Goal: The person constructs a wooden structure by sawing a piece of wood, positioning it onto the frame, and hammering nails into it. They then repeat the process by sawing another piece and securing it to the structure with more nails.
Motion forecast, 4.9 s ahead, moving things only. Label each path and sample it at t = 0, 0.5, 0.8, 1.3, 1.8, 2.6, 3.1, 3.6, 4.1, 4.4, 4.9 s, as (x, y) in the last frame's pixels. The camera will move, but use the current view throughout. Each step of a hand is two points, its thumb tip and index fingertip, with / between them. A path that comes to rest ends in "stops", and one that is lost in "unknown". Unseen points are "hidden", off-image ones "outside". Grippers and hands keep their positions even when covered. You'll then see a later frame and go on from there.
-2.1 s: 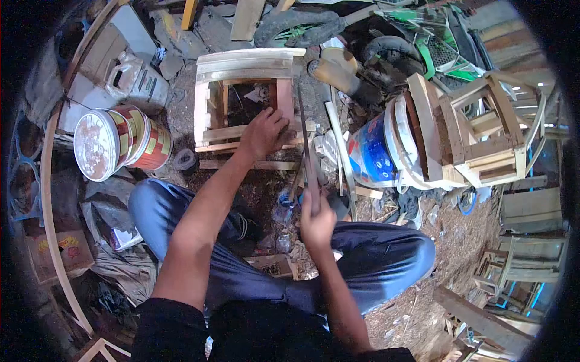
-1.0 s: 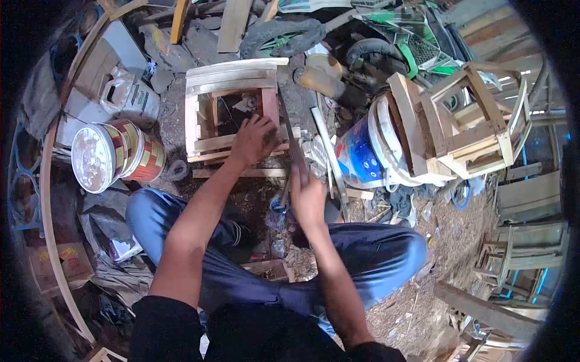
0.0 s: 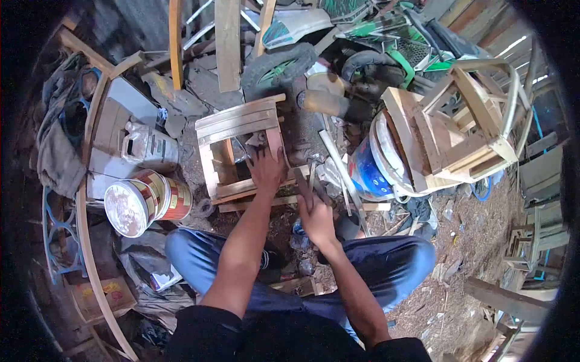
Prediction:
hand saw: (300, 179) (315, 180) (319, 192) (316, 198) (311, 183) (303, 176) (303, 170) (306, 171) (306, 183) (306, 182) (300, 171)
left hand: (280, 149)/(264, 143) (281, 151)/(271, 133) stops
right hand: (302, 197)/(306, 203) (334, 210)/(338, 223) (327, 226)/(332, 224) (323, 223)/(329, 237) (326, 217)/(334, 232) (313, 203)/(321, 218) (304, 180)/(310, 195) (322, 192)/(329, 211) (328, 216)/(335, 232) (307, 190)/(316, 206) (301, 180)/(312, 194)

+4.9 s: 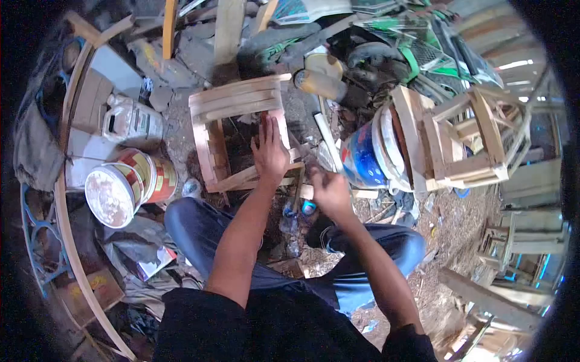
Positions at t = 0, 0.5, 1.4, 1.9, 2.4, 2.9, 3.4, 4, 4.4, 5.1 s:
hand saw: (309, 161) (309, 168) (306, 180) (314, 171) (306, 175) (314, 200) (323, 203) (299, 156) (303, 176) (313, 191)
left hand: (279, 142)/(274, 117) (290, 138)/(276, 117) (282, 140)/(265, 133) (281, 142)/(267, 135) (293, 158)/(271, 136) (295, 161)/(271, 135) (278, 141)/(260, 138) (279, 146)/(274, 147) (279, 145)/(274, 148) (289, 173)/(286, 160)
right hand: (311, 172)/(318, 185) (314, 180)/(314, 192) (308, 197)/(311, 204) (323, 165)/(321, 194) (315, 200)/(312, 210) (324, 225)/(321, 236) (335, 230)/(335, 227) (302, 166)/(309, 175) (303, 193)/(306, 195) (314, 207)/(314, 203)

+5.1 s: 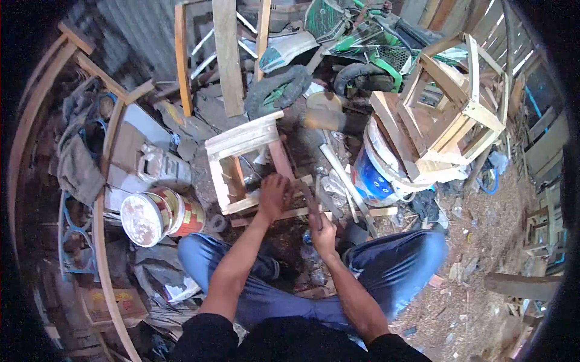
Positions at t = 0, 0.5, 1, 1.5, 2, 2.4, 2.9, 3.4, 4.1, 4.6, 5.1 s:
hand saw: (310, 201) (307, 193) (305, 190) (304, 181) (299, 193) (305, 205) (301, 196) (305, 201) (304, 202) (306, 201) (297, 174)
left hand: (291, 191)/(286, 180) (285, 194)/(290, 183) (283, 191)/(287, 179) (289, 185)/(284, 178) (291, 179)/(286, 175) (290, 179)/(285, 175) (290, 179)/(287, 175) (290, 175)/(283, 172) (291, 177)/(286, 173) stops
right hand: (312, 215)/(315, 213) (312, 215)/(314, 218) (312, 213)/(311, 213) (322, 198)/(319, 214) (302, 217)/(304, 214) (308, 224)/(308, 231) (304, 220)/(307, 220) (311, 219)/(314, 221) (310, 224)/(313, 233) (312, 219)/(316, 228) (310, 199)/(312, 216)

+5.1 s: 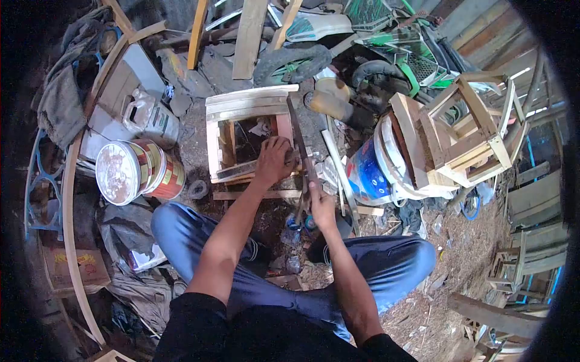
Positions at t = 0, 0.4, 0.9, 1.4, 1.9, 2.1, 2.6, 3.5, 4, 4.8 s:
hand saw: (304, 154) (313, 172) (326, 176) (314, 175) (311, 159) (308, 161) (310, 183) (319, 187) (315, 156) (305, 150)
left hand: (294, 158)/(289, 146) (293, 160)/(291, 147) (291, 165)/(294, 156) (296, 162)/(293, 155) (295, 164)/(294, 150) (297, 165)/(295, 153) (298, 167)/(296, 154) (294, 148)/(283, 140) (287, 139)/(268, 128) (283, 140)/(268, 129)
right hand: (313, 183)/(309, 201) (326, 203)/(320, 217) (336, 204)/(330, 214) (323, 198)/(322, 210) (323, 191)/(320, 209) (314, 195)/(312, 205) (317, 210)/(314, 225) (342, 217)/(342, 219) (329, 159)/(337, 176) (311, 154)/(319, 173)

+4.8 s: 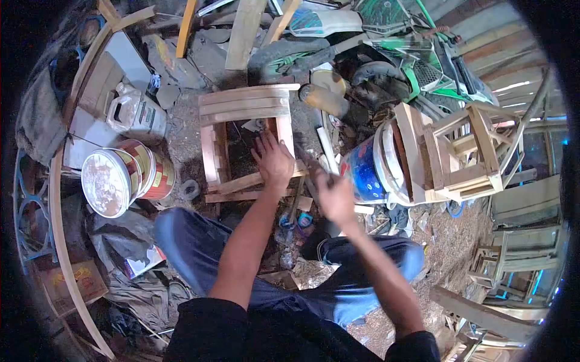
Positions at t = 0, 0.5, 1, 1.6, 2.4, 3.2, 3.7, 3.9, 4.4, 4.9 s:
hand saw: (312, 165) (310, 171) (314, 181) (313, 168) (341, 170) (305, 158) (304, 181) (312, 201) (327, 195) (331, 184)
loose wooden slat: (262, 177) (263, 170) (263, 174) (262, 173) (277, 178) (257, 168) (252, 181) (264, 184) (265, 180) (267, 177)
left hand: (283, 145)/(267, 132) (288, 140)/(273, 127) (290, 144)/(273, 128) (291, 149)/(275, 135) (303, 179)/(306, 165) (285, 167)/(286, 155) (283, 174)/(278, 168) (282, 177)/(281, 170) (292, 176)/(293, 162) (303, 162)/(299, 151)
right hand: (319, 172)/(323, 188) (313, 208)/(310, 211) (315, 209)/(315, 211) (326, 199)/(316, 209) (347, 203)/(336, 209) (311, 198)/(308, 195) (309, 214)/(310, 214) (319, 232)/(318, 230) (331, 221)/(327, 226) (334, 221)/(329, 221)

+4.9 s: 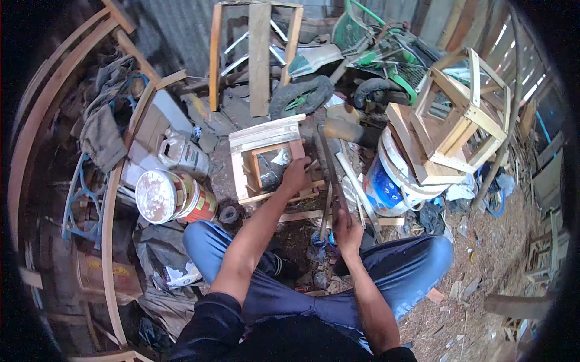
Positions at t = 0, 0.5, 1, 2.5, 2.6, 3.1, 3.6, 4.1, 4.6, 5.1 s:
hand saw: (333, 179) (304, 175) (322, 176) (317, 182) (317, 189) (322, 195) (313, 174) (310, 174) (308, 170) (320, 174)
loose wooden slat: (285, 187) (261, 183) (260, 185) (276, 190) (276, 190) (274, 191) (274, 191) (277, 191) (279, 187) (279, 185)
left hand: (313, 171)/(309, 164) (239, 149)/(240, 148) (296, 171)/(294, 161) (298, 166)/(287, 157) (303, 171)/(295, 153) (299, 173)/(296, 154) (303, 176)/(295, 153) (300, 172)/(294, 151) (300, 168)/(296, 152) (306, 177)/(301, 159)
right hand: (341, 211)/(340, 216) (318, 209)/(322, 217) (335, 208)/(335, 216) (326, 212)/(328, 220) (324, 217)/(326, 225) (335, 216)/(337, 219) (320, 179)/(328, 190) (309, 180)/(314, 189) (313, 186)/(318, 189) (321, 187)/(326, 189)

